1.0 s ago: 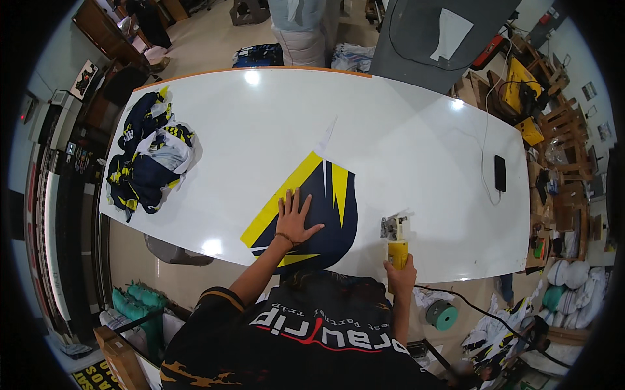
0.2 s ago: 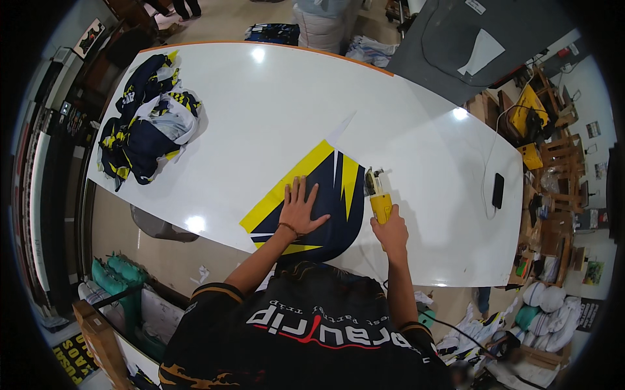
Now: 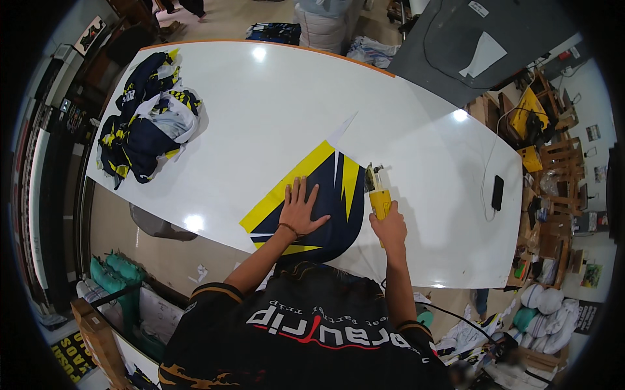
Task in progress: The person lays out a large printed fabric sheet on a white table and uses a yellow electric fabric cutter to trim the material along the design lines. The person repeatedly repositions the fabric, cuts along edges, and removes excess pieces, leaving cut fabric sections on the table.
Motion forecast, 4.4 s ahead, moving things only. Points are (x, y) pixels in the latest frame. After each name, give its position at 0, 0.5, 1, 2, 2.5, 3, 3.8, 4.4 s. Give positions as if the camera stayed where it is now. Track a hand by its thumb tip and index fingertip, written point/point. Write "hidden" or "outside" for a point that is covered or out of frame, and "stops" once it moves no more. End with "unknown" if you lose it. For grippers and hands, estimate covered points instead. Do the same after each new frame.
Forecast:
yellow electric fabric cutter: (378, 195) (377, 183) (377, 212) (377, 201) (373, 188) (360, 173) (339, 139) (419, 186)
navy and yellow fabric panel: (312, 204) (313, 204) (293, 202) (290, 203) (290, 204) (290, 205) (290, 203) (263, 196)
right hand: (372, 216)/(390, 209) (372, 203)/(389, 198) (378, 235)/(393, 223) (381, 223)/(393, 211) (378, 211)/(390, 196) (368, 197)/(379, 179) (347, 165)/(359, 145) (416, 190)/(417, 191)

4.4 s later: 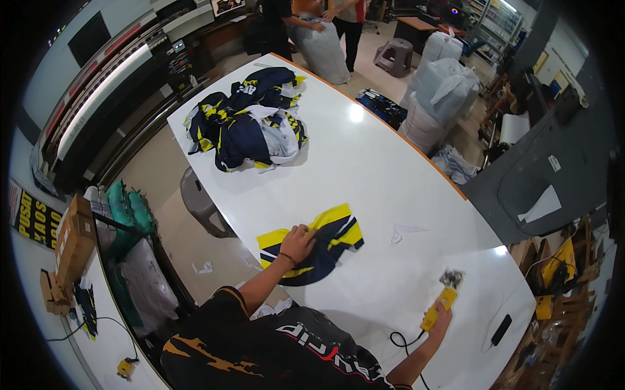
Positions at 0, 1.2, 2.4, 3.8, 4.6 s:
yellow electric fabric cutter: (443, 299) (450, 329) stops
navy and yellow fabric panel: (312, 246) (207, 122) stops
left hand: (316, 244)/(315, 231) (262, 128)/(253, 119) (311, 222)/(300, 204) (315, 217)/(298, 200) (315, 219)/(298, 202)
right hand: (439, 302)/(438, 303) (447, 324)/(445, 328) (312, 273)/(310, 267) (424, 287)/(433, 286) (425, 289)/(431, 288)

